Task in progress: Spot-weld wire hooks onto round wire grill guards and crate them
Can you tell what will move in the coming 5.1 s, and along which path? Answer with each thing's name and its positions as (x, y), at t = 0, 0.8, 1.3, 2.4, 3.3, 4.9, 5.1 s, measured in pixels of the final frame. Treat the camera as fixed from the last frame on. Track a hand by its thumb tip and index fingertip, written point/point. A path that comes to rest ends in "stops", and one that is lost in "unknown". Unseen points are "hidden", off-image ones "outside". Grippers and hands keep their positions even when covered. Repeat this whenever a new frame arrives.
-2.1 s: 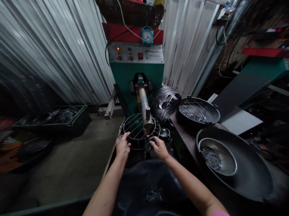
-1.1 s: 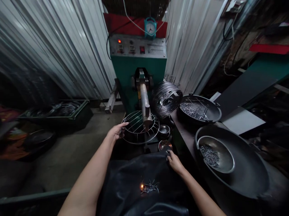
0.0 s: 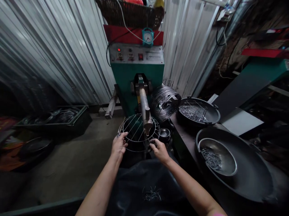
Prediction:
right hand: (150, 144)/(149, 144) (162, 145)/(159, 143) (170, 160)/(167, 159) (154, 141)/(153, 141) (150, 142)/(150, 142) (148, 142)/(145, 141) (147, 147)/(144, 147)

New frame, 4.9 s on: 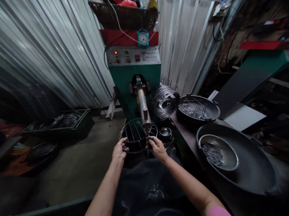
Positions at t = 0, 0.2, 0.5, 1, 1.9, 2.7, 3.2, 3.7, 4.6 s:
left hand: (127, 138)/(122, 142) (127, 139)/(122, 142) (129, 138)/(123, 139) (130, 137)/(124, 138) (120, 141)/(122, 143) (119, 170)/(117, 165) (118, 171)/(116, 166) (155, 193)/(159, 180) (158, 190)/(157, 188)
right hand: (148, 141)/(144, 140) (147, 146)/(144, 146) (148, 143)/(146, 144) (150, 142)/(150, 142) (166, 152)/(165, 149) (161, 198)/(162, 195) (162, 196)/(161, 195) (163, 199)/(164, 201) (158, 182)/(156, 187)

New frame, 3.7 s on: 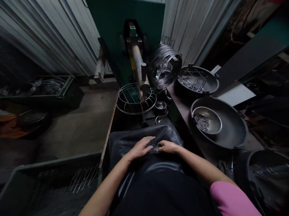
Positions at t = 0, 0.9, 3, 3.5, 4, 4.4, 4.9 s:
left hand: (152, 147)/(155, 139) (154, 146)/(153, 145) (124, 101)/(117, 103) unknown
right hand: (157, 151)/(158, 153) (155, 140)/(152, 144) (167, 137)/(166, 136) (172, 142)/(168, 141) (171, 129)/(170, 130) (168, 131)/(167, 130) (152, 108)/(151, 108)

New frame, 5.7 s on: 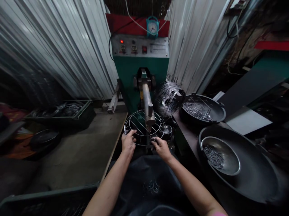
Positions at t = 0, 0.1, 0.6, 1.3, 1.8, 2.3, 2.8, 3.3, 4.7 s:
left hand: (135, 130)/(130, 131) (135, 130)/(130, 131) (135, 129)/(129, 130) (135, 129)/(129, 132) (130, 128)/(128, 132) (133, 128)/(126, 130) (133, 126)/(126, 128) (132, 125)/(126, 128) (129, 132)/(125, 138)
right hand: (152, 141)/(150, 141) (152, 141)/(150, 140) (152, 139)/(151, 138) (152, 137)/(150, 137) (164, 143)/(162, 140) (171, 163)/(168, 161) (173, 166)/(169, 161) (171, 168)/(168, 170) (155, 138)/(151, 135)

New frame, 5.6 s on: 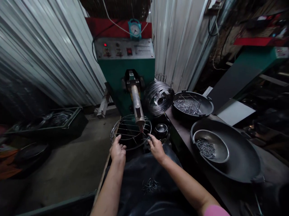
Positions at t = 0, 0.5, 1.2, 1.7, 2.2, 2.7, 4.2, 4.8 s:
left hand: (121, 135)/(117, 141) (119, 135)/(116, 139) (120, 136)/(116, 140) (122, 134)/(117, 135) stops
right hand: (149, 139)/(146, 135) (176, 167)/(173, 169) (149, 141)/(147, 141) (144, 139)/(142, 138) (144, 136)/(143, 136) (144, 135)/(143, 135) (150, 145)/(148, 144) (145, 141)/(144, 141)

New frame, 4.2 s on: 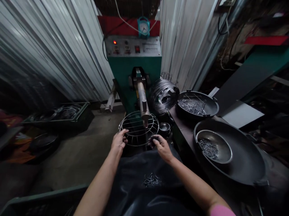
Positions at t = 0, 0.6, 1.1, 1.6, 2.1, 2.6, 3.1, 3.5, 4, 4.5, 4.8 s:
right hand: (154, 140)/(152, 139) (149, 136)/(148, 136) (149, 136)/(148, 136) (149, 133)/(148, 133) (150, 131)/(149, 131) (162, 142)/(160, 143) (148, 136)/(144, 135) (148, 134)/(145, 135) (147, 132)/(145, 132) (159, 143)/(158, 136) (168, 156)/(164, 153)

